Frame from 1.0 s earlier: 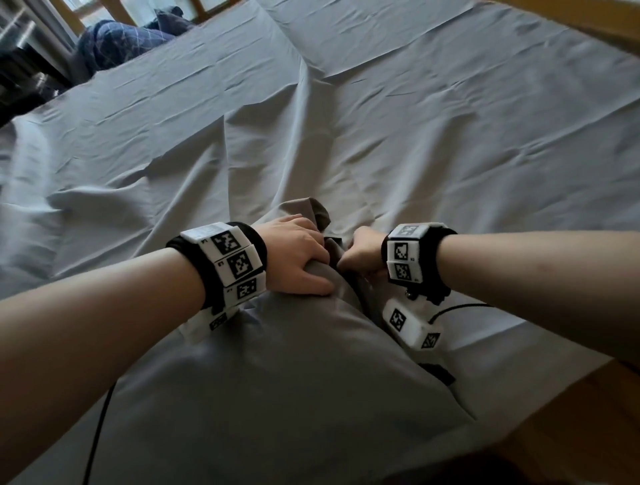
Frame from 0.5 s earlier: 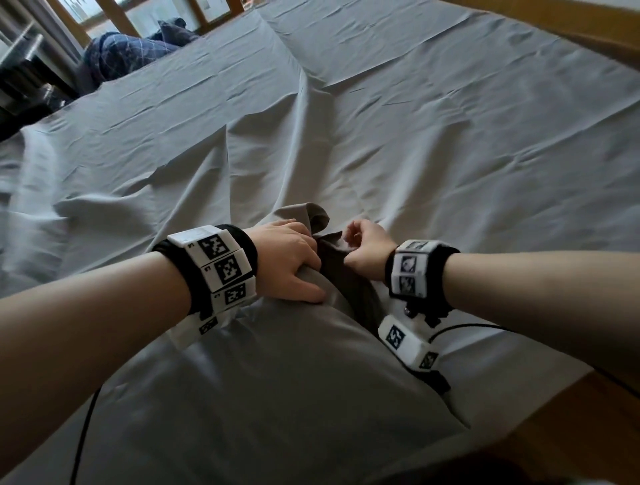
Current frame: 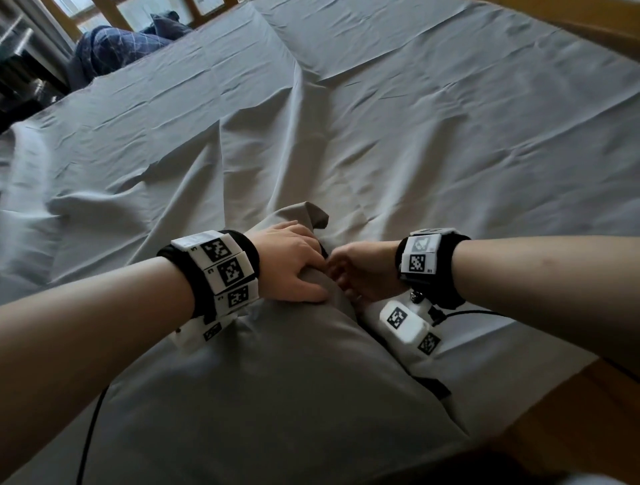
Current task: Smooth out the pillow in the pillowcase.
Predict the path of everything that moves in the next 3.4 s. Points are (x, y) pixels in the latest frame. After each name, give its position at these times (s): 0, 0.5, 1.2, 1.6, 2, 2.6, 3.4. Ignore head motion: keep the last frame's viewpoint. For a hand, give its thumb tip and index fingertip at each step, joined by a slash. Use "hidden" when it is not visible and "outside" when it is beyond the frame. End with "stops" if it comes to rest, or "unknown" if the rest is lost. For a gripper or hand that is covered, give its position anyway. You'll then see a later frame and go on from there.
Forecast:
pillow in gray pillowcase: (225, 378) (234, 386) (212, 395) (230, 389) (230, 400) (190, 437) (190, 433)
left hand: (328, 292)/(321, 280) (357, 297)/(350, 285) (323, 293)/(329, 270) (302, 292)/(312, 256) (304, 295)/(313, 255) (81, 404)/(55, 367) (62, 483)/(35, 445)
right hand: (318, 268)/(321, 287) (372, 276)/(372, 327) (333, 265)/(337, 340) (320, 201)/(311, 252) (292, 218)/(289, 272) (196, 310)/(222, 261) (268, 304)/(305, 265)

